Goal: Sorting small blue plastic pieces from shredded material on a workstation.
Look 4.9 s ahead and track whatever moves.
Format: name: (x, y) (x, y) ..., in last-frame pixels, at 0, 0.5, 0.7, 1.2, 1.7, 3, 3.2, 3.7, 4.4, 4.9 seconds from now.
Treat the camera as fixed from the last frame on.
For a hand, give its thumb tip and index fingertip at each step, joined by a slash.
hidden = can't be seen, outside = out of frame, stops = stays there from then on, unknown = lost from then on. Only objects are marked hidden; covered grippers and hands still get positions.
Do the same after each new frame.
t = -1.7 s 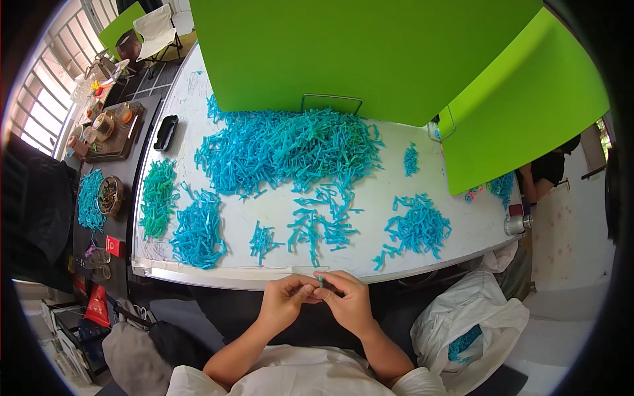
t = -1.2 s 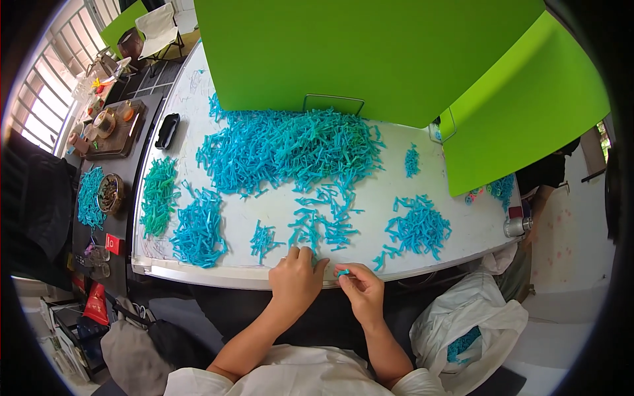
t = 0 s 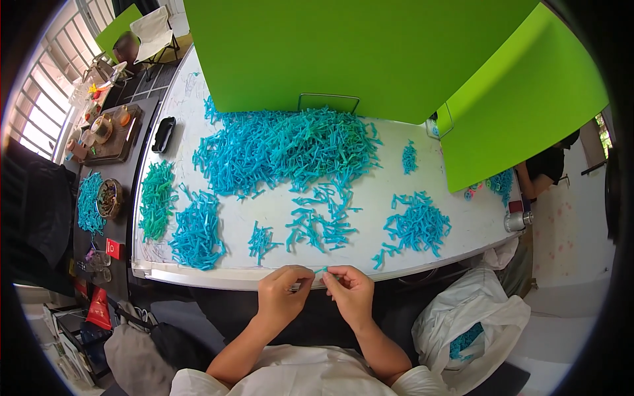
blue shredded plastic strip: (320, 271) (319, 281) (321, 277) (428, 250) hidden hidden hidden hidden hidden hidden
blue shredded plastic strip: hidden hidden hidden hidden hidden (356, 206) (368, 221) (303, 273) (316, 271) (316, 276)
right hand: (325, 274)/(326, 270) (320, 289)/(319, 285) (321, 284)/(321, 279) (418, 241)/(422, 238) (389, 255)/(392, 245) (360, 205)/(359, 201) (356, 228)/(358, 224) (325, 277)/(322, 273) (328, 272)/(325, 267) (319, 283)/(319, 277)

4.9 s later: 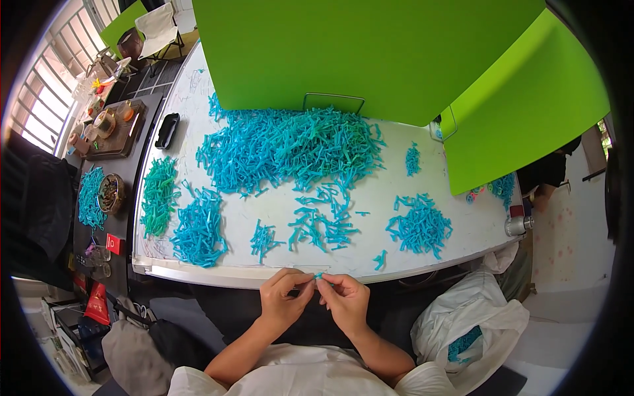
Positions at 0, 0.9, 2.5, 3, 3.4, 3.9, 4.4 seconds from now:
small bunch of blue plastic pieces: (380, 259) (380, 259) hidden hidden (382, 257) (366, 253) (366, 253)
left hand: (312, 281)/(311, 275) (299, 251)/(303, 248) (292, 256)/(295, 254) stops
right hand: (321, 283)/(321, 277) (370, 248)/(374, 241) (356, 246)/(359, 240) (348, 246)/(349, 240) (373, 258)/(378, 248) (360, 257)/(366, 248) (380, 252)/(385, 244)

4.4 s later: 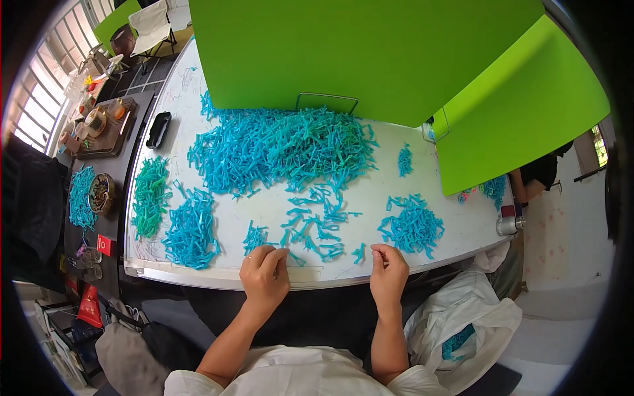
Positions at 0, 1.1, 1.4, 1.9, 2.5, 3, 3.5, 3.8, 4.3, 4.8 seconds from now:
small bunch of blue plastic pieces: (359, 253) (361, 258) (367, 255) (365, 256) hidden hidden (375, 212) (327, 267) hidden hidden
blue shredded plastic strip: hidden hidden hidden hidden (352, 181) (356, 198) (352, 212) (303, 259) (316, 260) (314, 261)
left hand: (281, 256)/(285, 253) (277, 256)/(282, 254) (277, 255)/(282, 254) (278, 255)/(283, 252) (278, 254)/(283, 252) (279, 255)/(283, 253) (279, 255)/(283, 252) (301, 262)/(300, 257) (305, 269)/(302, 262) (306, 269)/(303, 265)
right hand: (373, 253)/(378, 244) (359, 265)/(354, 249) (356, 262)/(353, 246) (359, 256)/(364, 250) (368, 201)/(357, 180) (382, 204)/(376, 194) (353, 217)/(357, 211) (311, 265)/(311, 257) (326, 264)/(328, 256) (325, 263)/(326, 258)

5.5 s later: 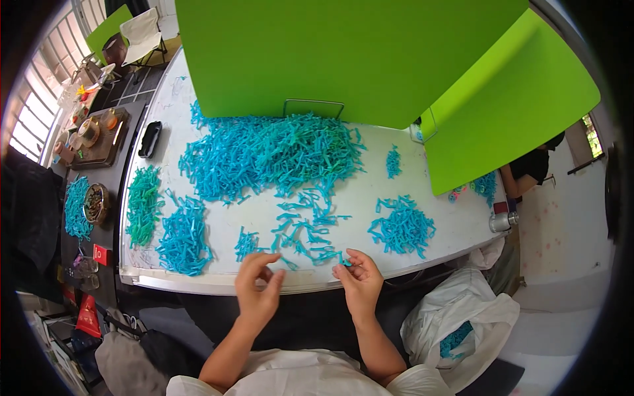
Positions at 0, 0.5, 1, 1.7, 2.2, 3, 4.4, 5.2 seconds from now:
left hand: (281, 273)/(277, 259) (239, 258)/(242, 255) (241, 258)/(244, 257) (243, 258)/(247, 258) (245, 261)/(250, 259) (278, 267)/(281, 263) (280, 279)/(276, 274) (281, 279)/(278, 273)
right hand: (338, 266)/(344, 255) (395, 264)/(398, 253) (375, 255)/(379, 248) (331, 267)/(333, 261) (331, 269)/(333, 266) (337, 264)/(339, 260) (332, 236)/(335, 231) (289, 248)/(286, 244)

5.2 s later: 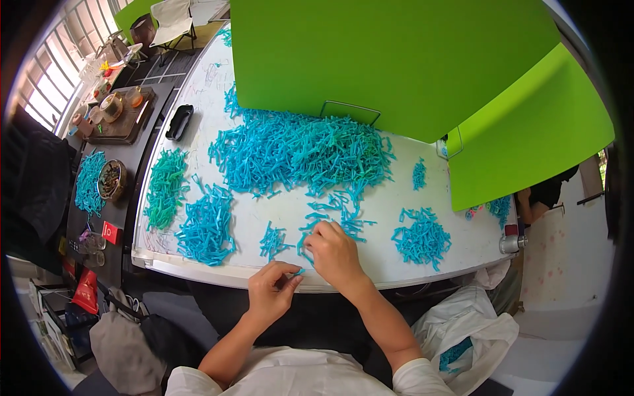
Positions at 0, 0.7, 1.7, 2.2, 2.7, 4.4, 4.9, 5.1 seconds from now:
teal shredded plastic strip: (299, 272) (296, 272) (311, 280) (312, 282) (306, 274) (301, 262) (307, 264) (309, 265)
left hand: (300, 277)/(298, 271) (298, 278)/(295, 273) (306, 280)/(309, 277) (307, 280)/(309, 279) (304, 277)/(303, 276) (301, 267)/(299, 262) (308, 269)/(304, 265) (309, 270)/(304, 266)
right hand: (310, 247)/(309, 243) (341, 262)/(338, 259) (325, 285)/(320, 282) (326, 285)/(324, 285) (323, 282)/(322, 278) (349, 249)/(352, 247) (353, 248)/(357, 245) (354, 255)/(359, 252)

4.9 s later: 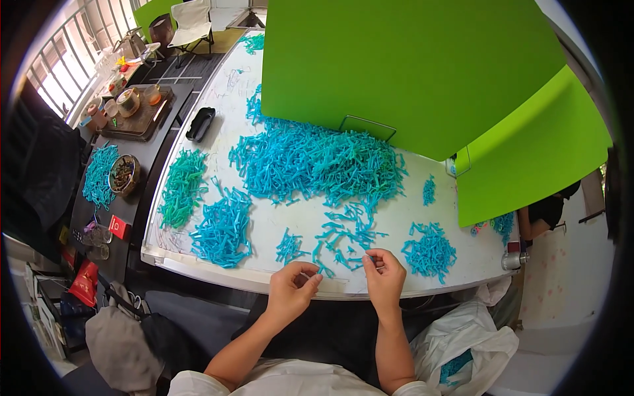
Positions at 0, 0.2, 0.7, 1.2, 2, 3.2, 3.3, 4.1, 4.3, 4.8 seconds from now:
teal shredded plastic strip: (319, 271) (321, 272) (333, 270) (332, 276) (332, 276) (333, 274) (333, 274) (334, 293) (335, 294) (339, 295)
left hand: (320, 276)/(317, 272) (321, 277)/(317, 273) (332, 276)/(332, 270) (295, 296)/(301, 295) (324, 264)/(324, 262) (329, 283)/(328, 277) (329, 283)/(328, 277) (328, 292)/(334, 290) (330, 293)/(335, 291) (329, 296)/(331, 295)
right hand: (364, 257)/(368, 255) (365, 264)/(370, 262) (387, 262)/(371, 256) (372, 275)/(366, 263) (363, 275)/(367, 268) (363, 295)/(359, 291) (361, 295)/(358, 291) (344, 298)/(343, 296) (343, 299)/(342, 297) (342, 301)/(344, 303)

